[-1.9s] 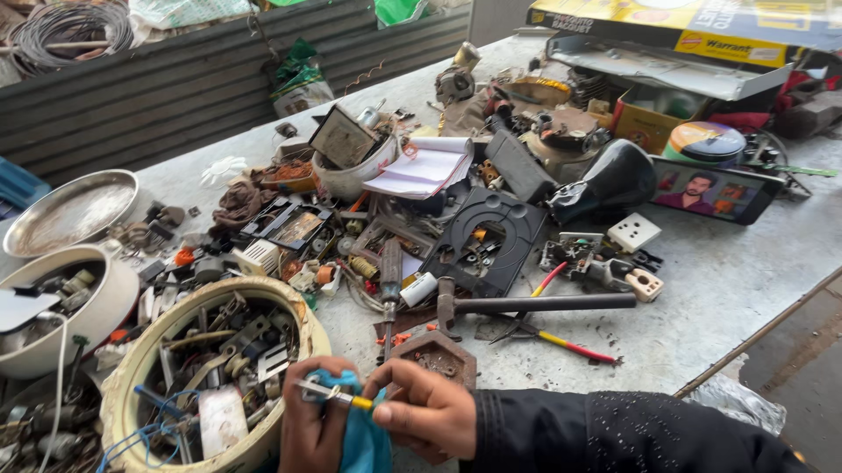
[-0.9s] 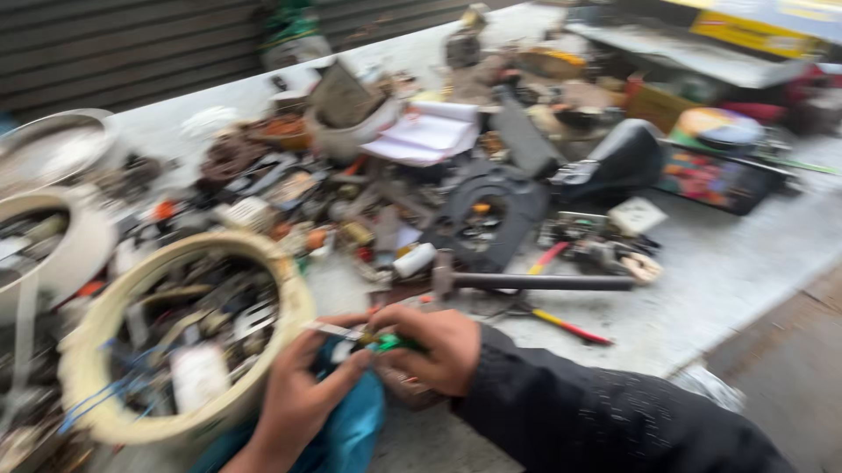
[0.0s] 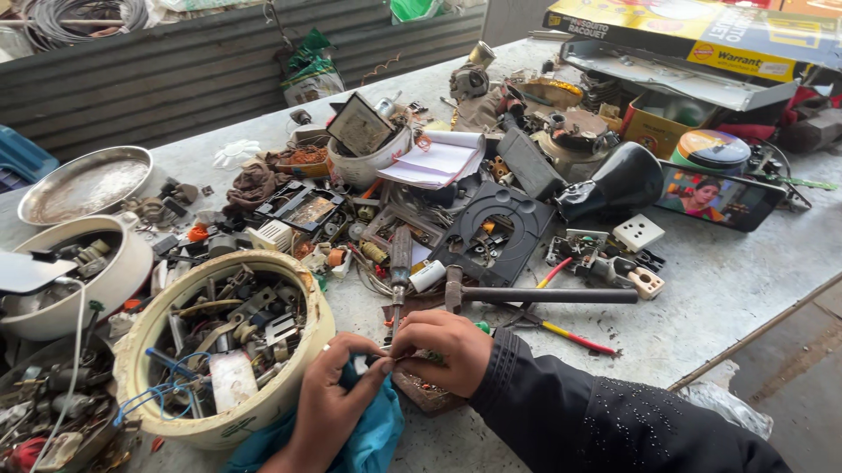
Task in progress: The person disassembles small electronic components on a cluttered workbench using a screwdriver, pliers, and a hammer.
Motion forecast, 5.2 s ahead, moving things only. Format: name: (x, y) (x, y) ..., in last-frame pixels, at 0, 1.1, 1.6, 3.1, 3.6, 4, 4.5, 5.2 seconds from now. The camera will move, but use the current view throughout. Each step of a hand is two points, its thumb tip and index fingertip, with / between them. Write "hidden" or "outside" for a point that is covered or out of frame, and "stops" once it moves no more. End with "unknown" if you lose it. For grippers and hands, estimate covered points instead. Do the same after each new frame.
blue cloth: (358, 427) (366, 373) stops
right hand: (401, 370)/(396, 355) (385, 120)/(385, 118) (368, 130)/(368, 130) (457, 101)/(455, 104) (364, 128)/(361, 126) (367, 133)/(366, 129) (365, 130)/(359, 121) (374, 141)/(368, 136)

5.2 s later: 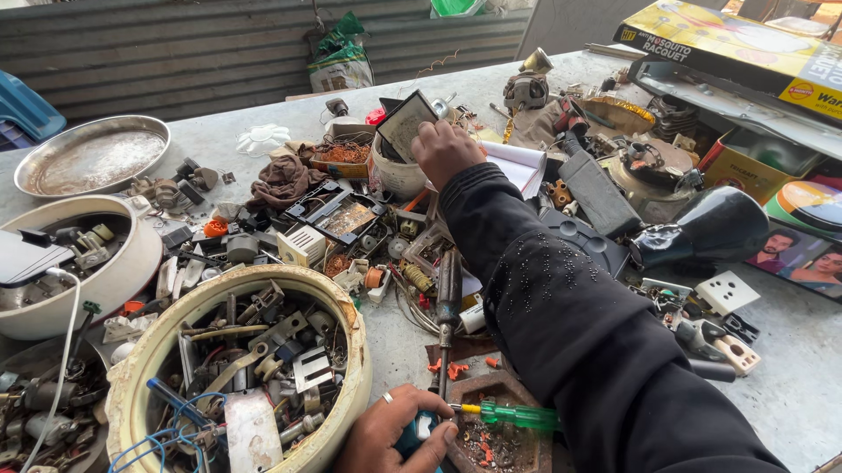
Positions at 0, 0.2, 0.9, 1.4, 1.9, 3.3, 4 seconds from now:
green-handled screwdriver: (495, 413) (495, 413) (495, 413) (495, 413) (495, 413) hidden (498, 395)
blue cloth: (414, 440) (414, 440) (414, 440) (414, 440) (414, 440) outside outside
small white switch component: (424, 426) (423, 428) (421, 427) (420, 426) (421, 428) (420, 420) (456, 411)
left hand: (450, 433)/(444, 416) (451, 433)/(446, 417) (449, 430)/(443, 412) (446, 430)/(443, 413) (446, 434)/(439, 419) (424, 462)/(394, 356) (448, 443)/(448, 418)
right hand: (429, 151)/(423, 145) (429, 154)/(423, 147) (425, 162)/(422, 157) (425, 161)/(423, 158) (517, 109)/(509, 100) (443, 434)/(414, 408) (483, 420)/(455, 379)

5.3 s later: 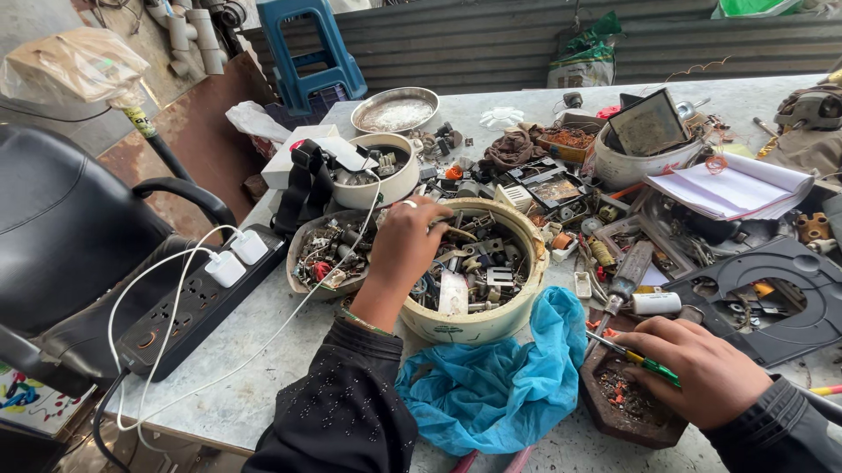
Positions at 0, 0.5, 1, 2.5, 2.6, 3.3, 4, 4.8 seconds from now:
blue cloth: (500, 388) (500, 388) (500, 388) (500, 388) (500, 388) (500, 388) (500, 388) (511, 329)
small black and metal component: hidden hidden (473, 234) (606, 351) (599, 348) (601, 346) (605, 404) (558, 407)
left hand: (445, 228)/(448, 218) (468, 226)/(464, 214) (480, 242)/(481, 225) (597, 348)/(609, 335) (591, 340)/(603, 329) (600, 354)/(590, 330) (598, 425)/(613, 404) (543, 414)/(545, 389)
right hand: (635, 376)/(610, 331) (628, 375)/(611, 332) (627, 376)/(607, 332) (649, 353)/(640, 338) (680, 333)/(668, 317) (642, 365)/(633, 345) outside outside

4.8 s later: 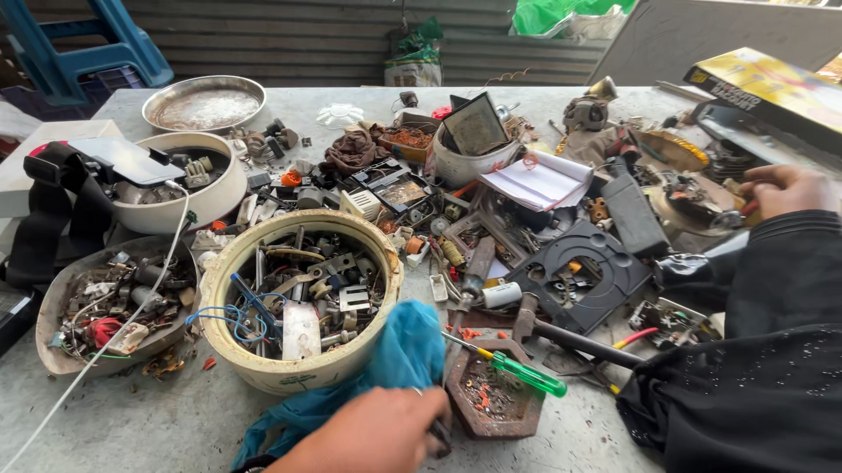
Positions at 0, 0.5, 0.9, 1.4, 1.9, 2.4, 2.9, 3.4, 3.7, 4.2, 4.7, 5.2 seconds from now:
blue cloth: (382, 368) (356, 389) stops
small black and metal component: (438, 436) (424, 389) (429, 386) (426, 455) (424, 434) (453, 370) (468, 373) (460, 369) (460, 370) (466, 368) (482, 377) (475, 377)
left hand: (425, 449)/(423, 419) (424, 403)/(422, 384) (435, 408)/(434, 385) outside/(418, 451) (420, 456)/(418, 427) (450, 371)/(456, 362) (463, 380)/(466, 370) (463, 379)/(461, 371) (460, 375)/(455, 370) (473, 381)/(469, 366) (479, 380)/(468, 373) (477, 374)/(465, 373)
right hand: (762, 183)/(748, 176) (473, 467)/(447, 452) (505, 405)/(485, 393) (541, 353)/(527, 337) (538, 339)/(526, 326) (514, 353)/(511, 324) (497, 400)/(500, 374) (494, 397)/(491, 370) (485, 390)/(489, 374) (492, 390)/(487, 362) (496, 403)/(494, 361) (495, 396)/(491, 372)

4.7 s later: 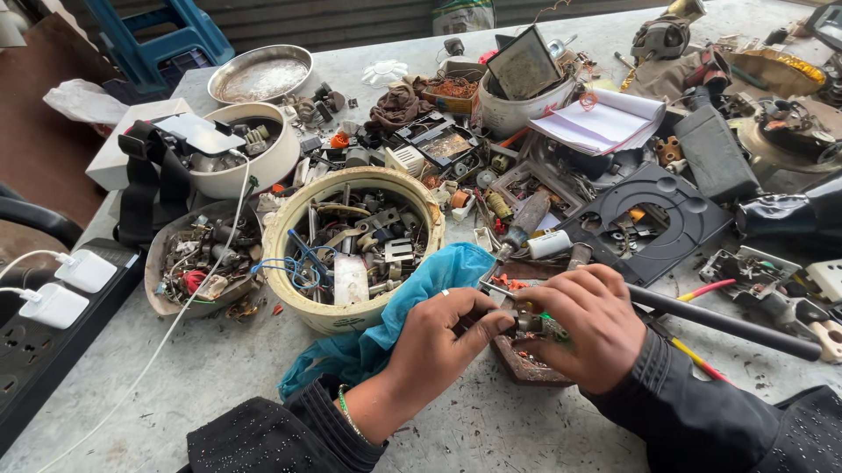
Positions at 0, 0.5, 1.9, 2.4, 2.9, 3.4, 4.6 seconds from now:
small black and metal component: (516, 319) (508, 320) (501, 317) (492, 321) (481, 321) (486, 321) (492, 321)
left hand: (509, 322)/(500, 315) (508, 316)/(497, 315) (494, 312)/(505, 300) (501, 329)/(509, 312) (498, 328)/(501, 315) (504, 324)/(506, 310) (508, 326)/(511, 311)
right hand: (532, 345)/(529, 305) (531, 338)/(526, 315) (561, 330)/(546, 307) (584, 298)/(569, 286) (542, 124)/(545, 113) (528, 71)/(527, 61) (536, 85)/(531, 88)

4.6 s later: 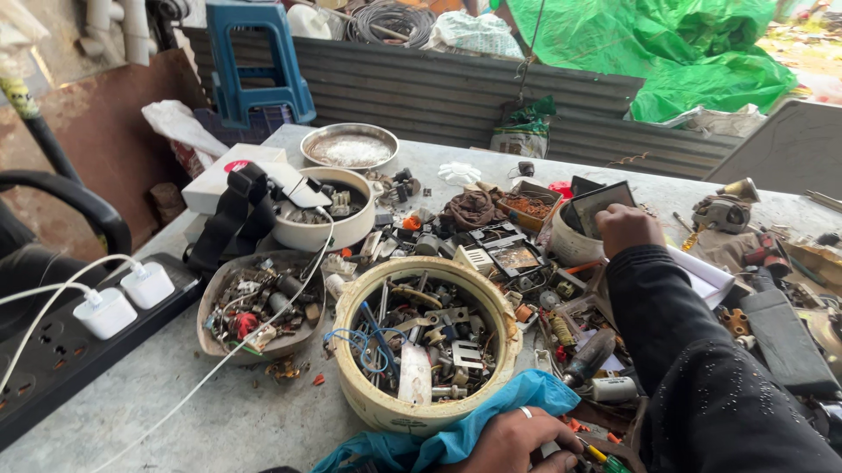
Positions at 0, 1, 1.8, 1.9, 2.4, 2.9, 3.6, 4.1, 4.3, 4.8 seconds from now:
small black and metal component: (551, 452) (545, 443) (531, 447) (544, 446) (537, 447) hidden hidden hidden hidden hidden
dark-framed square panel: (604, 208) (601, 203) (579, 204) (586, 206) (597, 215) (596, 208) (598, 212) (591, 212) (602, 210) (584, 210)
left hand: (571, 464)/(574, 448) (564, 455)/(568, 442) (548, 452)/(555, 439) (549, 451)/(556, 440) (540, 452)/(548, 439) (571, 387)/(590, 359) (590, 220)/(564, 193) (574, 221)/(545, 191) (577, 222)/(548, 187) (569, 223)/(542, 187)
right hand: (612, 222)/(606, 223) (605, 220)/(612, 223) (586, 229)/(591, 229) (593, 232)/(597, 230) (597, 238)/(601, 238) (591, 236)/(593, 233) (584, 234)/(582, 232) (577, 234)/(572, 234) (582, 245)/(574, 245) outside

